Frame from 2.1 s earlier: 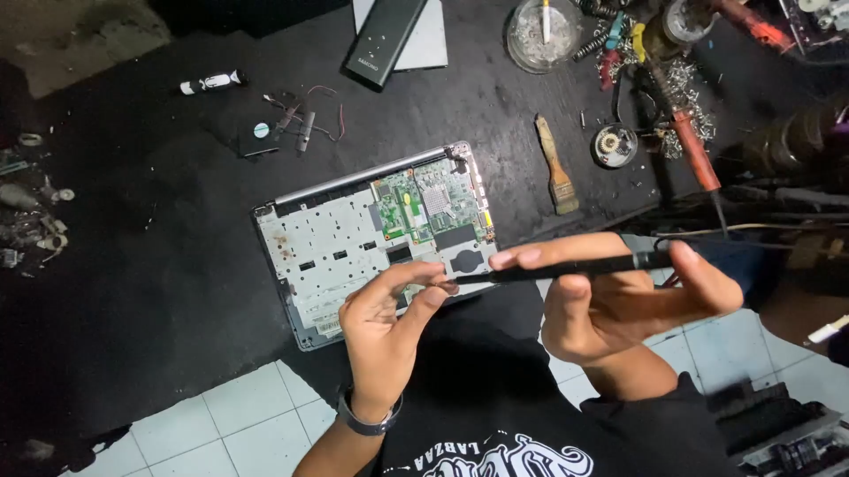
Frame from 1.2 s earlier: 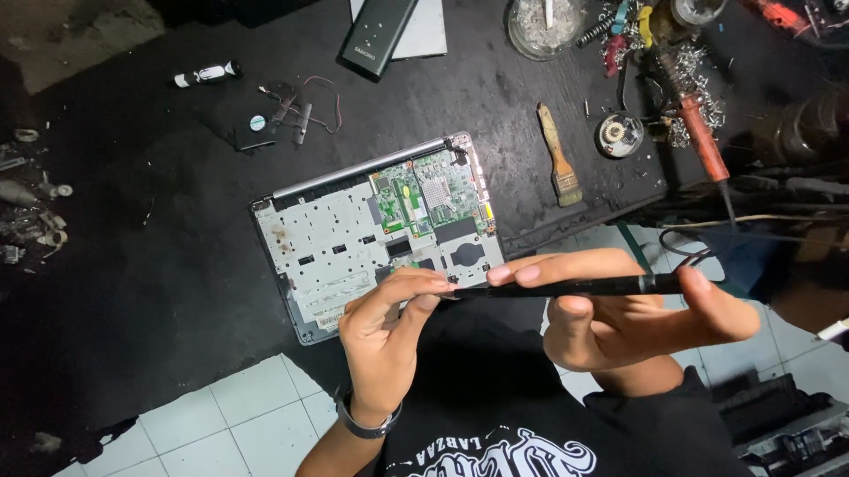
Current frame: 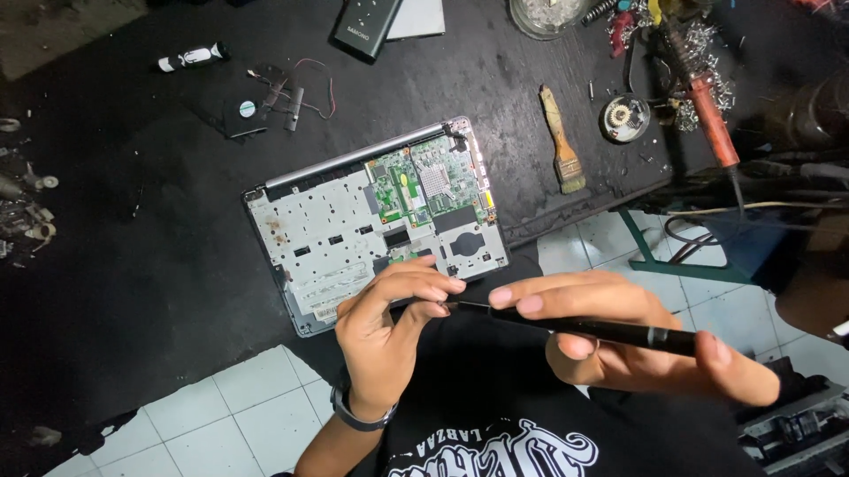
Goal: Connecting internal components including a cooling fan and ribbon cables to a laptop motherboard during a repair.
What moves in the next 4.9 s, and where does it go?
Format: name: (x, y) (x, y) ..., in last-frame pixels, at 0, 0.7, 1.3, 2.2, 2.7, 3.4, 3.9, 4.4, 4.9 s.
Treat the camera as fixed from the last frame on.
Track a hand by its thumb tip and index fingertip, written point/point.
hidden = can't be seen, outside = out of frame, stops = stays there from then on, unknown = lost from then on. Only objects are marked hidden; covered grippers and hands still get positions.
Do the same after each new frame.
black precision screwdriver: (584, 327) (569, 331) (566, 330) (495, 181) (482, 185) (459, 195) stops
left hand: (438, 298)/(441, 294) (438, 290)/(442, 294) (444, 292)/(447, 290) (447, 228)/(440, 178) stops
right hand: (572, 340)/(536, 305) (580, 332)/(505, 313) (623, 345)/(509, 312) (481, 189)/(530, 160) (472, 195)/(504, 163) (446, 206)/(459, 184) (443, 209)/(458, 179) (448, 208)/(456, 199) (453, 200)/(459, 188)

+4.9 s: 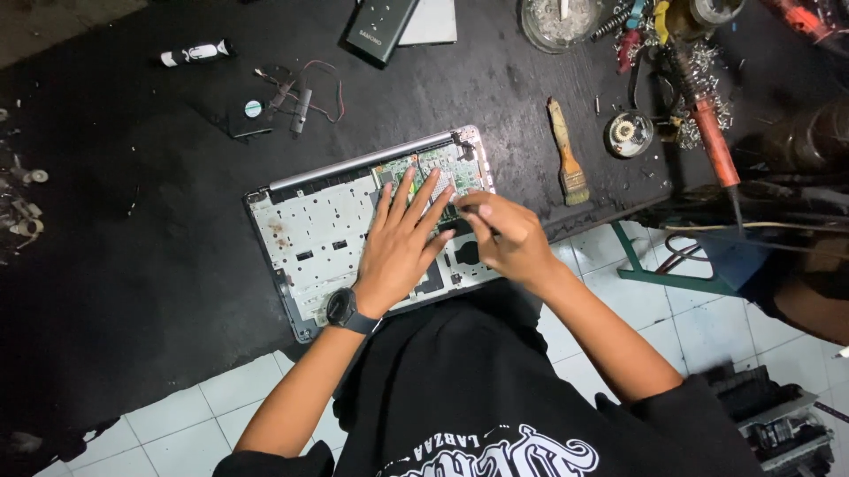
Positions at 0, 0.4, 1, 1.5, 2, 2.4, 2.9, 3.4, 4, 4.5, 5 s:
black precision screwdriver: (467, 208) outside outside (528, 186) (573, 286) (577, 302) (523, 308) (473, 144) (437, 165) stops
left hand: (456, 232)/(454, 188) (454, 230)/(452, 185) (453, 234)/(448, 182) (440, 273)/(419, 234) (435, 341)/(444, 305) (439, 321)/(446, 312) (438, 292)/(448, 289) (455, 244)/(448, 212) (462, 247)/(449, 212) stops
right hand: (464, 210)/(475, 199) outside outside (485, 200)/(626, 105) (515, 315)/(748, 303) (513, 318)/(747, 340) (472, 334)/(506, 299) (456, 160)/(515, 108) (433, 173)/(441, 149) (436, 177)/(439, 160) (432, 178)/(436, 157)

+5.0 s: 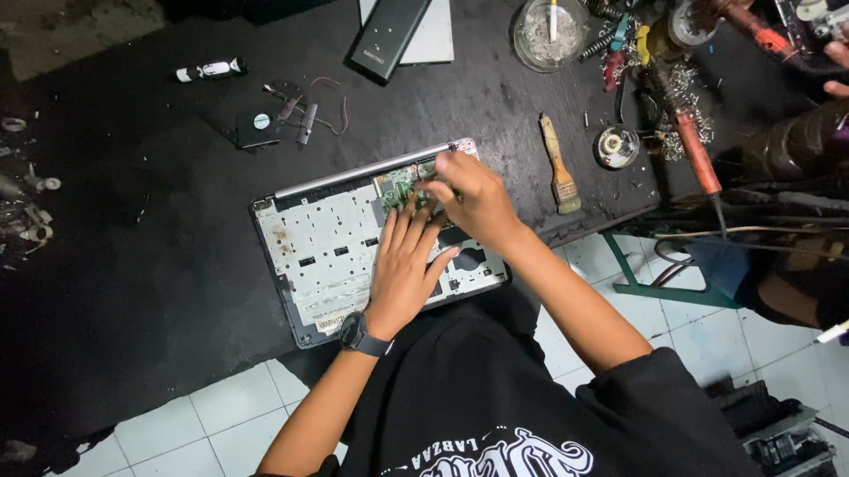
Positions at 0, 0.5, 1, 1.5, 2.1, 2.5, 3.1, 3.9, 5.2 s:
black precision screwdriver: (428, 172) (431, 170) (420, 170) (526, 138) (509, 173) (497, 187) stops
laptop cooling fan: (257, 127) (257, 127) (257, 127) (257, 127) (257, 127) (257, 127) (323, 131) (475, 256) (479, 257)
left hand: (458, 249)/(445, 219) (458, 247)/(447, 219) (458, 248)/(446, 225) (458, 252)/(455, 212) (332, 278)/(327, 249) (355, 271)/(345, 243) (354, 276)/(349, 252) (451, 254)/(451, 236) (486, 250)/(482, 239)
right hand: (429, 183)/(433, 162) (429, 182)/(436, 153) (429, 182)/(416, 153) (490, 153)/(576, 95) (506, 185)/(513, 159) (305, 129)/(304, 109) (340, 127)/(336, 140) (480, 243)/(479, 240) (517, 238)/(512, 228)

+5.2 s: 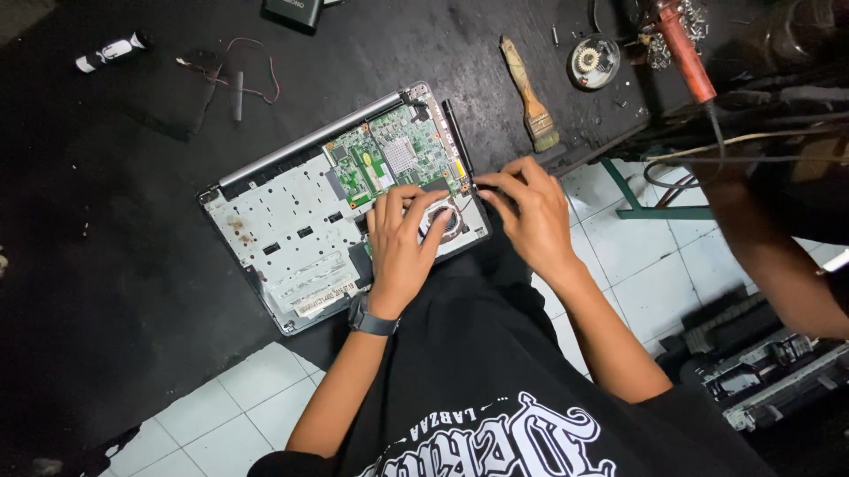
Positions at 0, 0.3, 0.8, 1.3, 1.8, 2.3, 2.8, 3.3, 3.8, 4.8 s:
left hand: (448, 210)/(443, 198) (451, 209)/(443, 192) (449, 191)/(438, 194) (451, 188)/(441, 196) (457, 193)/(443, 198) (457, 193)/(442, 199) (457, 193)/(442, 197) (457, 202)/(445, 193) (436, 200)/(440, 191) (449, 192)/(448, 191)
right hand: (484, 190)/(476, 180) (472, 190)/(471, 190) (469, 184)/(454, 184) (466, 189)/(463, 179) (465, 187)/(460, 180) (477, 200)/(459, 185) (475, 187)/(456, 184) (480, 189)/(460, 188) (464, 194)/(476, 187) (460, 200)/(481, 188)

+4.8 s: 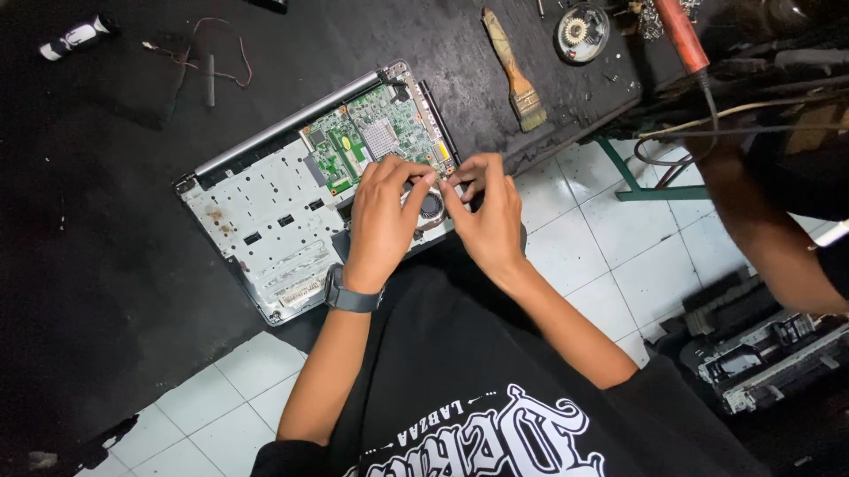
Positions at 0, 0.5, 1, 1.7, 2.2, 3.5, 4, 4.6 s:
left hand: (430, 176)/(429, 175) (428, 174)/(432, 177) (432, 177)/(432, 175) (422, 167)/(424, 164) (421, 200)/(426, 183) (432, 212)/(430, 176) stops
right hand: (443, 184)/(464, 171) (444, 188)/(460, 190) (443, 186)/(454, 176) (445, 177)/(447, 176) (439, 177)/(445, 175) (453, 195)/(438, 173) (454, 197)/(438, 171) (460, 201)/(439, 173)

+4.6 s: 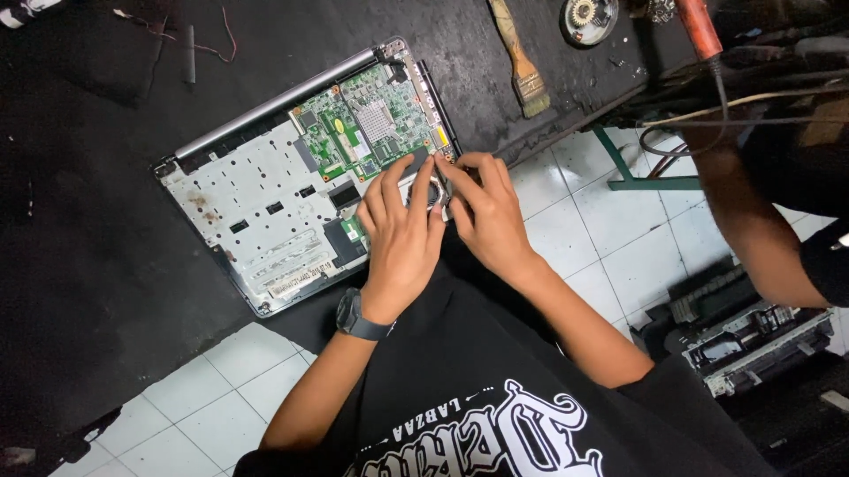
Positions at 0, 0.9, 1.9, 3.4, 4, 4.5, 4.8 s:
left hand: (435, 205)/(429, 162) (432, 210)/(423, 165) (433, 206)/(431, 163) (413, 199)/(413, 178) stops
right hand: (458, 190)/(438, 161) (447, 200)/(432, 162) (469, 186)/(435, 153) (474, 198)/(434, 157) (491, 152)/(480, 121) (511, 114)/(504, 88) (518, 110)/(511, 84)

